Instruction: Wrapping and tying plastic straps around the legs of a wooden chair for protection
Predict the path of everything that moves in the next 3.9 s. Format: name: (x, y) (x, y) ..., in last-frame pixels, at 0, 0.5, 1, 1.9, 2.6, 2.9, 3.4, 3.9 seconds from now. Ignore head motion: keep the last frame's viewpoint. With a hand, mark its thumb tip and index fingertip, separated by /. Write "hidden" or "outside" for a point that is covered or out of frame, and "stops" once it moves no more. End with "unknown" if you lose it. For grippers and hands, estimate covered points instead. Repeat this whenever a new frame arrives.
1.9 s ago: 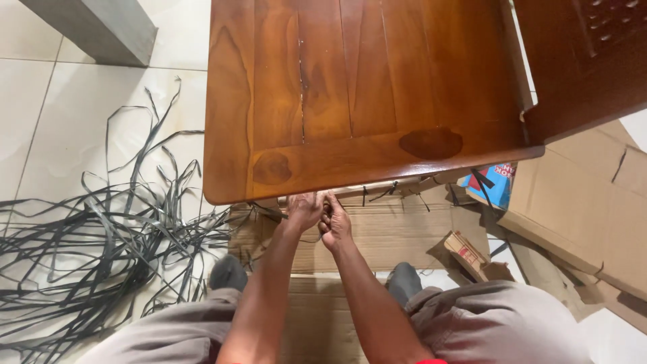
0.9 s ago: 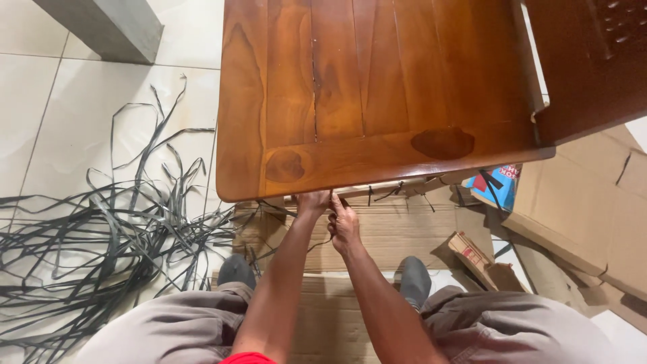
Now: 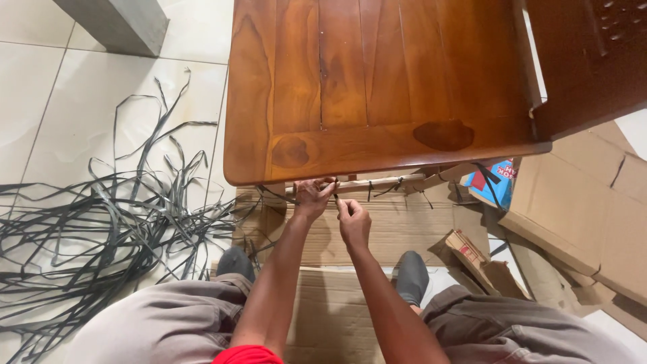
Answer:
right hand: (340, 202)/(337, 206) (340, 205)/(334, 202) (341, 202)/(338, 201) (339, 195)/(336, 185) (342, 193)/(344, 194) (340, 195)/(340, 192) (346, 189)/(343, 192) (341, 195)/(342, 197)

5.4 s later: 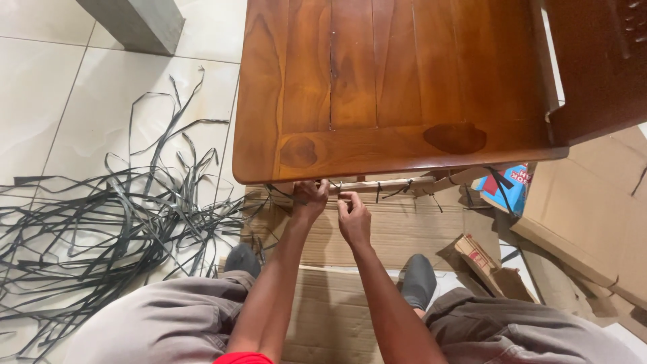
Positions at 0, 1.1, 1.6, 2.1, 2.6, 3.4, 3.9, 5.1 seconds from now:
left hand: (318, 191)/(321, 183) (332, 188)/(327, 188) (326, 178)/(313, 179) (329, 176)/(312, 172) (320, 181)/(317, 172) (326, 182)/(326, 182) stops
right hand: (338, 204)/(337, 196) (330, 208)/(329, 200) (331, 214)/(324, 207) (335, 217)/(324, 213) (334, 216)/(325, 212) (332, 217)/(324, 213) (331, 220)/(328, 215) (329, 186)/(326, 184)

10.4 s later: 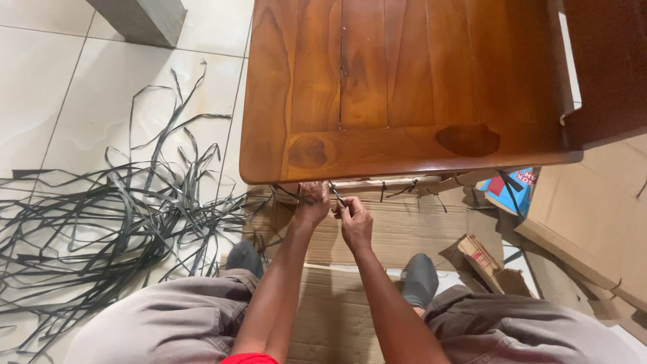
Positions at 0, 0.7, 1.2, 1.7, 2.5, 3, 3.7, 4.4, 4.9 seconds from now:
black plastic strap: (337, 195) (339, 196) (336, 195) (336, 200) (334, 201) (334, 205) (334, 204) (332, 183) (330, 185)
left hand: (325, 188)/(323, 183) (332, 187)/(333, 186) (330, 178)/(326, 180) (325, 183)/(326, 181) (328, 180)/(327, 183) (330, 177)/(327, 182) (332, 173)/(328, 177) (336, 191)/(328, 179) (326, 197)/(333, 192)
right hand: (343, 204)/(336, 203) (341, 201)/(337, 204) (333, 203)/(335, 214) (333, 208)/(336, 222) (332, 217)/(335, 231) (329, 218)/(333, 233) (329, 223)/(333, 240) (342, 240)/(342, 248) (341, 240)/(341, 248)

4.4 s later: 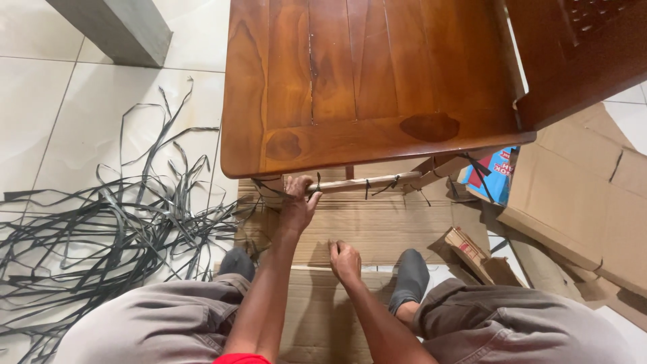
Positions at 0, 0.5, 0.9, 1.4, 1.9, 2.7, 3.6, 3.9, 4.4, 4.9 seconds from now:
black plastic strap: (318, 187) (317, 189) (317, 190) (316, 192) (318, 191) (318, 195) (307, 225) stops
left hand: (322, 195)/(314, 183) (313, 201)/(320, 195) (311, 204)/(310, 207) (306, 204)/(306, 205) (315, 198)/(312, 199) (332, 220)/(323, 224) (432, 223)/(424, 214) (363, 174)/(368, 173) (189, 154)/(193, 148) (243, 188)/(248, 183)
right hand: (331, 241)/(332, 250) (330, 242)/(330, 250) (329, 241)/(330, 251) (330, 243)/(330, 253) (329, 244)/(330, 255) (339, 227)/(337, 242) (496, 113)/(467, 136) (420, 87)/(427, 87) (337, 89)/(340, 83) (346, 151)/(343, 126)

